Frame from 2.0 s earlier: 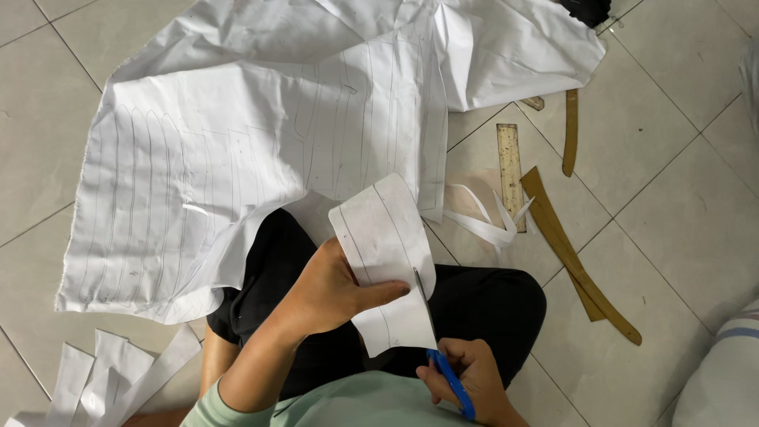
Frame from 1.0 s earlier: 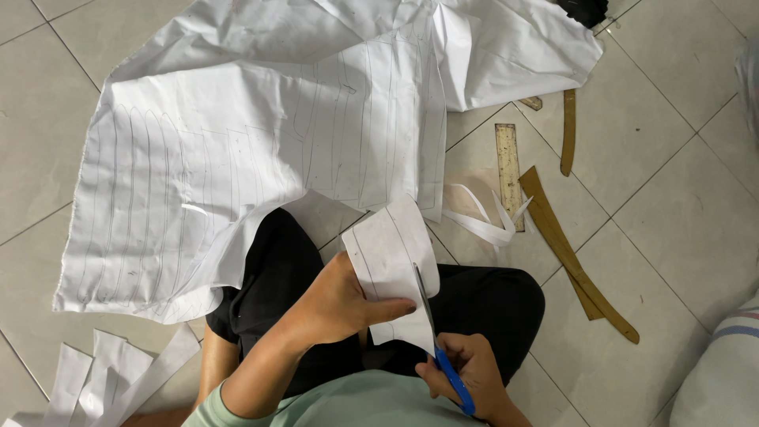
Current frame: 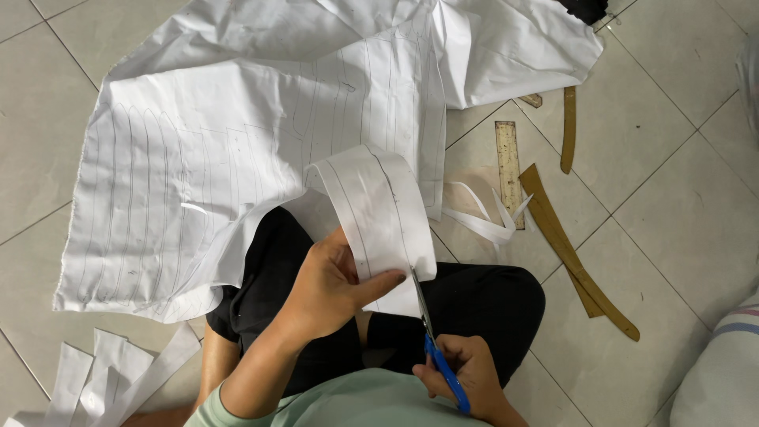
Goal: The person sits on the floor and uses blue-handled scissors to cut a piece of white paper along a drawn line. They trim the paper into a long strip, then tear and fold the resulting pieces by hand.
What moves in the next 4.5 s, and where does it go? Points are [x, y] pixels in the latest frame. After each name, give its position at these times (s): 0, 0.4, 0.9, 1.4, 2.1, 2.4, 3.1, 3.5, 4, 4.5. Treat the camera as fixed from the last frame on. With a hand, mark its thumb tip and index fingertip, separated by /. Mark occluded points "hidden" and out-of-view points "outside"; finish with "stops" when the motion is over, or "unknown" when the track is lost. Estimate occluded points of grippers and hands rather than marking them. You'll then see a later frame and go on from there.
blue-handled scissors: [431, 339] [432, 336] [431, 338] [434, 328] [431, 328] [433, 323] [425, 333] [428, 328] stops
white paper strip with drawn lines: [379, 231] [387, 241] [387, 243] [401, 256] [398, 252] [402, 256] [379, 208] [386, 219] [387, 218] [393, 220]
left hand: [401, 276]/[395, 244] [407, 278]/[401, 244] [409, 284]/[402, 244] [422, 298]/[412, 275] [419, 303]/[411, 284] [424, 307]/[414, 286] [385, 245]/[390, 205] [397, 252]/[399, 217] [396, 254]/[399, 228] [403, 263]/[404, 227]
right hand: [410, 368]/[431, 376] [409, 362]/[429, 370] [409, 364]/[428, 372] [411, 353]/[432, 363] [410, 353]/[430, 366] [410, 346]/[428, 358] [408, 356]/[426, 370] [406, 355]/[426, 365] stops

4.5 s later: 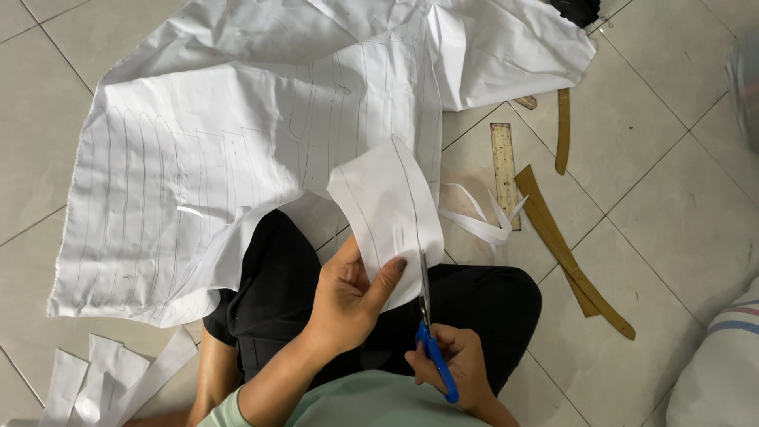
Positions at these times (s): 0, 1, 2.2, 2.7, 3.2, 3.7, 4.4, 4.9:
white paper strip with drawn lines: [389, 221] [399, 237] [389, 225] [384, 225] [383, 231] [387, 237] [394, 245] [401, 255]
left hand: [400, 263]/[401, 228] [411, 279]/[414, 252] [390, 249]/[407, 254] [388, 255]/[400, 237] [379, 238]/[397, 249] [384, 242]/[415, 236] [390, 253]/[406, 274] [398, 264]/[391, 298]

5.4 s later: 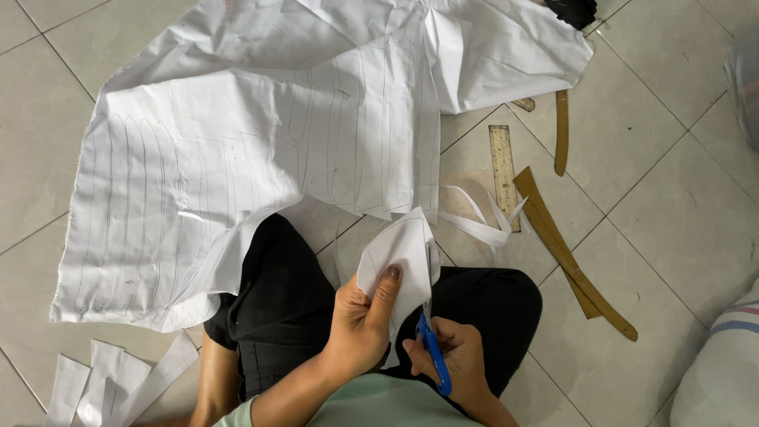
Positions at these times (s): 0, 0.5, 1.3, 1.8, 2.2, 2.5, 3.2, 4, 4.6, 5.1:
blue-handled scissors: [427, 317] [428, 316] [434, 311] [458, 291] [489, 273] [511, 258] [485, 247] [425, 332] [442, 299] [444, 301]
white paper strip with drawn lines: [400, 266] [404, 273] [408, 275] [385, 264] [404, 308] [428, 275] [413, 273] [372, 198] [410, 224] [402, 224]
left hand: [394, 273]/[387, 307] [401, 280]/[415, 297] [403, 284]/[415, 306] [389, 270]/[400, 265] [415, 326]/[424, 292] [402, 300]/[402, 298] [399, 278]/[416, 269] [375, 216]/[391, 173] [420, 243]/[435, 222] [424, 245]/[437, 210]
right hand: [403, 343]/[419, 352] [406, 335]/[421, 352] [411, 331]/[426, 346] [447, 335]/[437, 334] [430, 313]/[447, 305] [443, 289]/[463, 284] [433, 287]/[448, 290] [406, 377]/[418, 374] [418, 348]/[423, 345] [418, 347]/[426, 340]

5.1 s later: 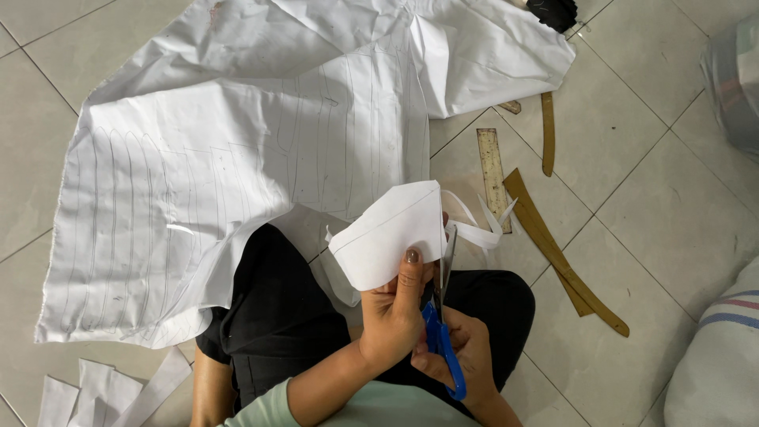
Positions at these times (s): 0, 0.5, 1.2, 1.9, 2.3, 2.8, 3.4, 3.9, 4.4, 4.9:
white paper strip with drawn lines: [394, 234] [401, 235] [399, 235] [397, 238] [399, 240] [397, 246] [404, 253] [411, 259] stops
left hand: [416, 254]/[428, 218] [418, 255]/[431, 222] [416, 259]/[425, 225] [418, 258]/[434, 228] [415, 261]/[433, 240] [419, 268]/[431, 241] [423, 275]/[435, 314] [431, 279]/[450, 264] [429, 281]/[439, 312] [426, 281]/[438, 329]
right hand: [414, 356]/[421, 348] [410, 355]/[421, 345] [411, 356]/[423, 345] [411, 343]/[421, 348] [411, 336]/[416, 345] [410, 335]/[418, 346] [411, 331]/[422, 348] [420, 325]/[430, 342] stops

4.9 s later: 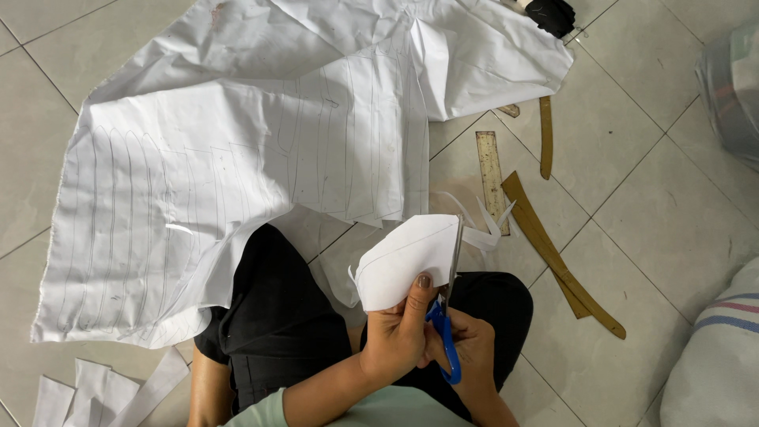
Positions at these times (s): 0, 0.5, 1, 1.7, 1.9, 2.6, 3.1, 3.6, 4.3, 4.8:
blue-handled scissors: [446, 304] [463, 280] [463, 277] [432, 317] [427, 336] [425, 327] stops
white paper strip with drawn lines: [407, 259] [409, 305] [400, 298] [363, 227] [362, 218] [374, 227] [372, 228] [372, 225] [374, 226] [380, 234]
left hand: [426, 280]/[437, 328] [413, 326]/[413, 328] [412, 315]/[421, 291] [374, 254]/[362, 178] [376, 251]/[361, 163] [391, 260]/[373, 174] [392, 262]/[370, 174] [393, 263]/[369, 173] [395, 264]/[370, 174] [401, 275]/[381, 182]
right hand: [418, 324]/[425, 346] [422, 322]/[445, 327] [418, 303]/[431, 322] [415, 358]/[417, 357] [420, 386]/[425, 378] [406, 374]/[418, 367] [403, 371]/[416, 368] [403, 361]/[421, 370] [402, 352]/[426, 367] [403, 359]/[425, 371]

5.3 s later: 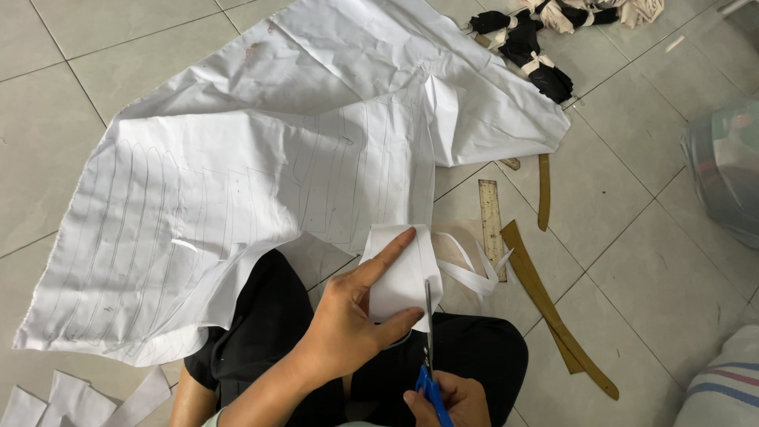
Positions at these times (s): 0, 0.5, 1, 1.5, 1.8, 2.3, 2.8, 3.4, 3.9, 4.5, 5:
blue-handled scissors: [428, 362] [429, 359] [429, 361] [428, 359] [424, 370] [418, 372] [420, 372] [424, 369] [424, 372] [430, 382] [436, 394]
white paper strip with drawn lines: [402, 276] [409, 287] [408, 289] [410, 292] [399, 297] [379, 271] [385, 284] [395, 298] [394, 298] [401, 310] [406, 316]
left hand: [419, 316]/[408, 230] [426, 328]/[418, 246] [426, 330]/[419, 249] [426, 332]/[420, 257] [410, 319]/[394, 236] [394, 302]/[385, 225] [399, 312]/[391, 236] [407, 323]/[403, 247] [406, 324]/[405, 248] [413, 336]/[413, 262] [419, 348]/[408, 262]
right hand: [401, 390]/[423, 410] [404, 390]/[423, 406] [404, 388]/[416, 408] [403, 387]/[417, 405] [401, 395]/[420, 416] [399, 401]/[420, 418] [397, 398]/[415, 411] [396, 398]/[410, 412] [398, 393]/[392, 386] [397, 390]/[397, 398] [399, 388]/[405, 402]

